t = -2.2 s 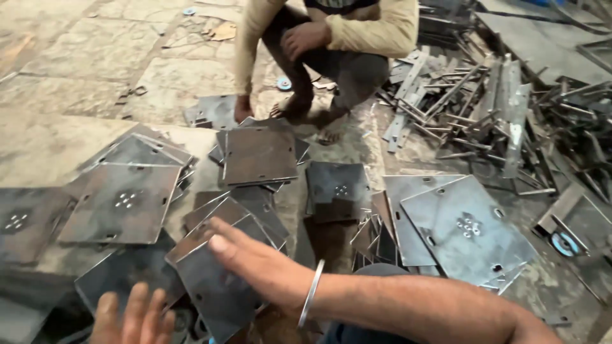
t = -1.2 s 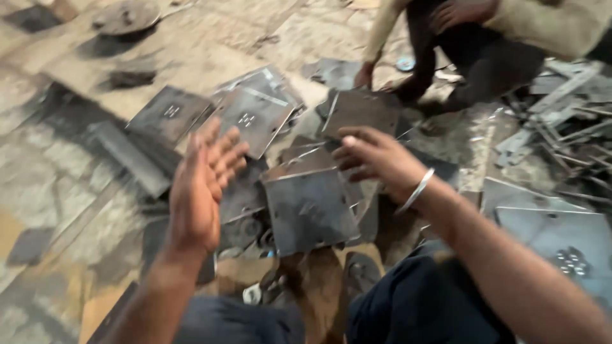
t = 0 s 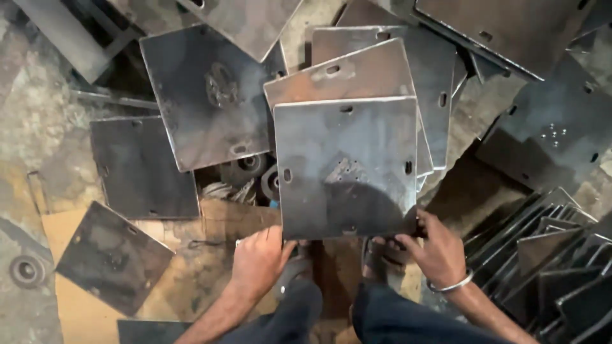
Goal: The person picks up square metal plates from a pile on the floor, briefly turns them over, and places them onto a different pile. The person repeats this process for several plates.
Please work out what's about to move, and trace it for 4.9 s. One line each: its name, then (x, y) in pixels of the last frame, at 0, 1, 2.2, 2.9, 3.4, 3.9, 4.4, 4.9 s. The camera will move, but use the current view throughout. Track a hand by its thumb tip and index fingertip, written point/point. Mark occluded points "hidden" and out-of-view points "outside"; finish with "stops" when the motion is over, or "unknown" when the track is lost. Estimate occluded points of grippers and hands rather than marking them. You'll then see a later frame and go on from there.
gray square metal plate with small holes: (346, 169) (355, 158) (348, 162) (352, 166) (321, 183) (210, 180) (73, 185) (132, 153)
left hand: (294, 244)/(279, 238) (294, 187)/(280, 183) (292, 172)/(275, 181) (300, 197)/(285, 184) (269, 192)/(270, 194) (149, 196)/(164, 212) (29, 217)/(44, 202) (107, 197)/(124, 187)
right hand: (400, 235)/(416, 209) (418, 189)/(430, 174) (411, 163)/(423, 161) (415, 176)/(424, 173) (380, 205)/(391, 178) (377, 189)/(387, 165) (390, 187)/(398, 168) (401, 178)/(411, 164)

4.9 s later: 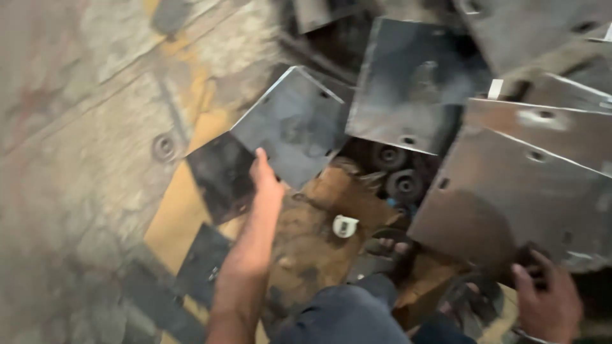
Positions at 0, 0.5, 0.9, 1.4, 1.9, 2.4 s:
gray square metal plate with small holes: (292, 127) (223, 181) (246, 182) stops
left hand: (258, 149)/(268, 148) (192, 202)/(202, 204) (232, 186)/(223, 181) (403, 248)/(405, 228) (407, 225)/(411, 210) (475, 218)/(475, 209)
right hand: (519, 267)/(535, 260) (509, 262)/(528, 255) (531, 280)/(550, 268) outside outside outside

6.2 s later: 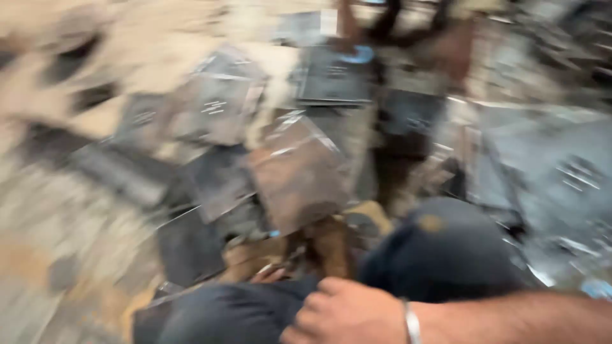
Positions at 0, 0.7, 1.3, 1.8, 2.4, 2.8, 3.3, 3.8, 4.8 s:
rusty square metal plate with scuffed center: (300, 179) (300, 179) (300, 179) (307, 180) (306, 199) (306, 199) (306, 199) (306, 199) (317, 193)
right hand: (323, 340)/(309, 329) (501, 132)/(452, 120) (365, 175)/(366, 163) (352, 205)/(360, 185) (375, 209)/(374, 206) (404, 191)/(393, 187) (381, 285)/(349, 223) (367, 288)/(348, 258) (364, 280)/(332, 241)

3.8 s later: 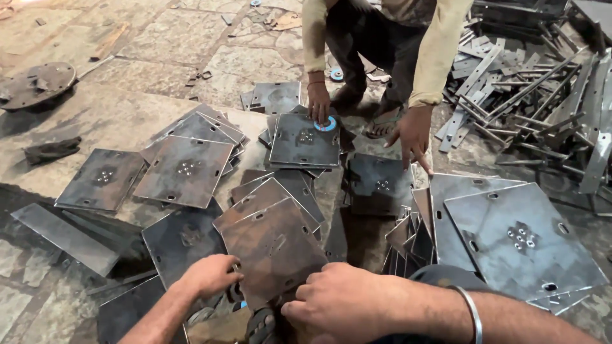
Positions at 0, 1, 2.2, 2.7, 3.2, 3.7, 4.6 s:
rusty square metal plate with scuffed center: (274, 250) (284, 240) (286, 238) (279, 249) (277, 249) (278, 247) (301, 251)
left hand: (240, 281)/(237, 267) (234, 276)/(232, 266) (231, 275)/(229, 265) (227, 283)/(229, 272) (227, 281)/(226, 269) (228, 279)/(225, 266) (252, 264)/(258, 265)
right hand: outside/(303, 315) (318, 336)/(288, 298) (317, 324)/(286, 287) (316, 343)/(290, 303) (318, 342)/(292, 303) (319, 343)/(289, 305) (331, 249)/(319, 217)

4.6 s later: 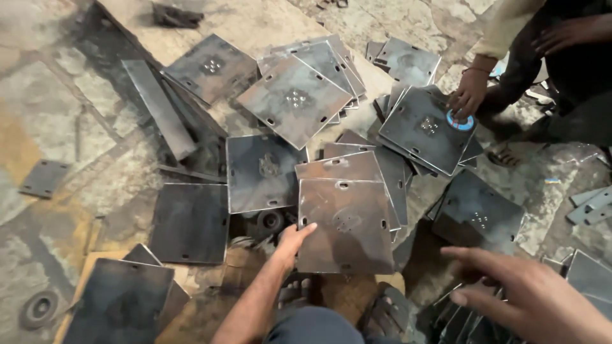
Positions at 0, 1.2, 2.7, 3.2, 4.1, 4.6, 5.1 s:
rusty square metal plate with scuffed center: (344, 226) (319, 179) hidden hidden (312, 77) stops
blue-gray square metal plate with five holes: hidden hidden outside outside outside (379, 222) (338, 208)
left hand: (313, 225)/(317, 228) (308, 200)/(315, 199) (363, 218)/(365, 210) (387, 265)/(390, 250) (440, 241)/(433, 228) (289, 213)/(285, 217) (296, 244)/(291, 253)
right hand: (456, 293)/(445, 242) (493, 182)/(482, 159) outside outside outside (412, 234)/(403, 234) (371, 218)/(390, 222)

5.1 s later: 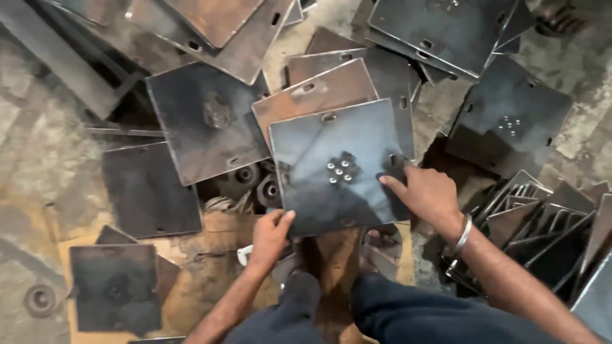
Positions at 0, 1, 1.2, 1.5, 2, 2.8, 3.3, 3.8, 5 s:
blue-gray square metal plate with five holes: (339, 169) (341, 165) (341, 165) (338, 165) (343, 165) (342, 114) hidden hidden hidden
dark gray square metal plate with five holes: (445, 14) (448, 15) (450, 9) (446, 39) (450, 55) (351, 180) (342, 170) stops
left hand: (291, 214)/(287, 222) (272, 180)/(266, 168) (285, 181)/(280, 168) (282, 194)/(276, 182) (285, 190)/(282, 180) (302, 215)/(297, 203) (295, 240)/(268, 209) (294, 238)/(286, 216) (295, 238)/(281, 226)
right hand: (383, 182)/(409, 183) (418, 84)/(428, 68) (416, 78)/(431, 59) (428, 102)/(436, 90) (498, 81)/(496, 94) (402, 208)/(399, 205) (397, 232)/(416, 202) (392, 226)/(403, 203) (396, 226)/(405, 209)

